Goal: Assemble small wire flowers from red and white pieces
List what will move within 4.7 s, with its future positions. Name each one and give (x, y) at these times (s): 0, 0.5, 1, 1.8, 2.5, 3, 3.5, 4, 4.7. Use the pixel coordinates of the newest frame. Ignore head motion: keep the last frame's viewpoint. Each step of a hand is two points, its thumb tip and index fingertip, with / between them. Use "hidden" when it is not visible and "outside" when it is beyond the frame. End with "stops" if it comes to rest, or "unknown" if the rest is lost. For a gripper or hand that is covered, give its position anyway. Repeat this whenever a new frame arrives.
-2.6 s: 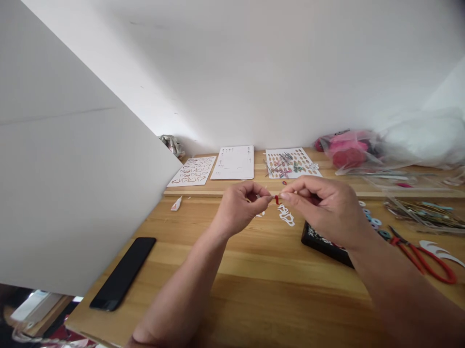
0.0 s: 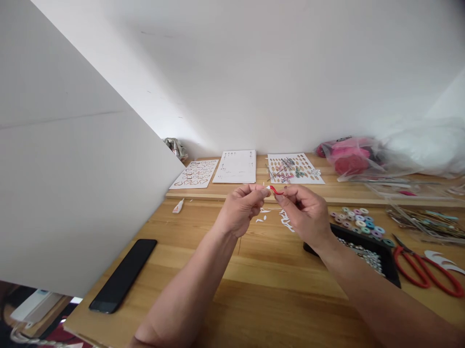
small red and white wire flower piece: (273, 189) (272, 190) (283, 212) (287, 216) (271, 188) (281, 205) (284, 208) (270, 189) (285, 213)
left hand: (270, 189)/(266, 195) (268, 188)/(263, 192) (280, 208)/(273, 209) (285, 215)/(278, 216) (267, 189)/(263, 191) (279, 204)/(271, 206) (283, 206)/(274, 208) (268, 188)/(262, 192) (283, 211)/(275, 212)
right hand: (276, 195)/(279, 202) (278, 205)/(276, 205) (284, 194)/(285, 198) (289, 197)/(293, 202) (270, 203)/(276, 211) (287, 194)/(287, 198) (283, 195)/(285, 199) (267, 203)/(272, 211) (286, 199)/(291, 204)

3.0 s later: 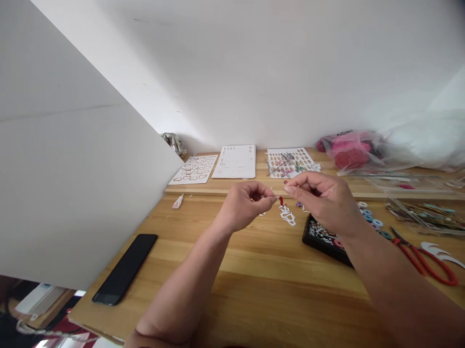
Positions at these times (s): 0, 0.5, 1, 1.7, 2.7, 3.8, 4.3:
small red and white wire flower piece: (280, 199) (284, 202) (270, 183) (285, 207) (288, 210) (279, 185) (280, 185)
left hand: (279, 198)/(271, 200) (283, 199)/(274, 202) (268, 182)/(262, 186) (282, 204)/(275, 205) (285, 207)/(278, 209) (278, 185)/(275, 190) (281, 188)/(276, 188)
right hand: (287, 188)/(287, 192) (283, 189)/(285, 193) (267, 197)/(272, 205) (286, 192)/(291, 198) (288, 195)/(294, 201) (282, 183)/(284, 190) (283, 182)/(286, 191)

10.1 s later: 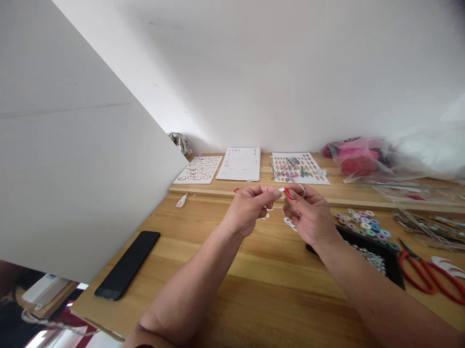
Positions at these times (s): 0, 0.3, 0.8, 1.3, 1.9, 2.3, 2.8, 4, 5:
small red and white wire flower piece: (286, 192) (290, 199) (289, 198) (289, 198) stops
left hand: (284, 192)/(276, 200) (288, 198)/(279, 206) (287, 197)/(282, 204) (288, 199)/(283, 202) (290, 200)/(286, 203) (290, 201)/(285, 202) stops

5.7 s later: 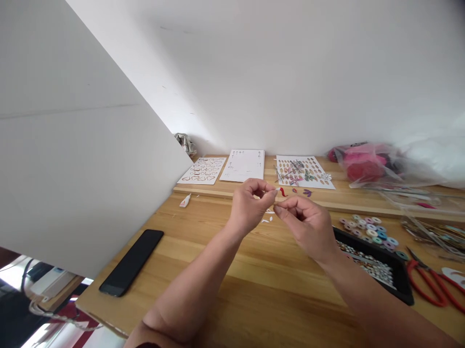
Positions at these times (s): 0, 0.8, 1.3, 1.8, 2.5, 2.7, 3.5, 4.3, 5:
small red and white wire flower piece: (281, 191) (295, 212) (280, 190) (294, 215) (280, 190) (282, 191) (286, 197) (292, 213) (282, 192)
left hand: (277, 191)/(273, 193) (293, 208)/(284, 211) (276, 188)/(271, 191) (292, 211)/(284, 211) (278, 188)/(271, 192) (277, 190)/(271, 192) (285, 195)/(277, 199) (291, 209)/(283, 210) (281, 191)/(273, 194)
right hand: (276, 207)/(280, 215) (296, 198)/(299, 200) (276, 209)/(282, 217) (303, 196)/(303, 199) (278, 212)/(282, 219) (283, 214)/(283, 219) (284, 202)/(291, 208) (300, 195)/(299, 199) (280, 205)/(287, 210)

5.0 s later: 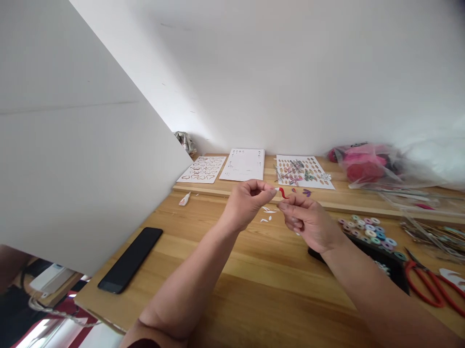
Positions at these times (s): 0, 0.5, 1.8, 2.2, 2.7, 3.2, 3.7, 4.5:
small red and white wire flower piece: (281, 191) (286, 203) (280, 190) (284, 202) (292, 209) (278, 191) (281, 204) (280, 192)
left hand: (280, 189)/(272, 193) (283, 201)/(277, 203) (278, 187)/(271, 191) (279, 200)/(275, 202) (290, 207)/(283, 208) (274, 189)/(269, 190) (276, 203)/(273, 204) (277, 189)/(271, 192)
right hand: (279, 204)/(286, 209) (296, 197)/(296, 201) (276, 208)/(284, 213) (292, 201)/(293, 206) (290, 198)/(294, 202) (273, 209)/(278, 215) (291, 201)/(291, 206) (274, 204)/(281, 210)

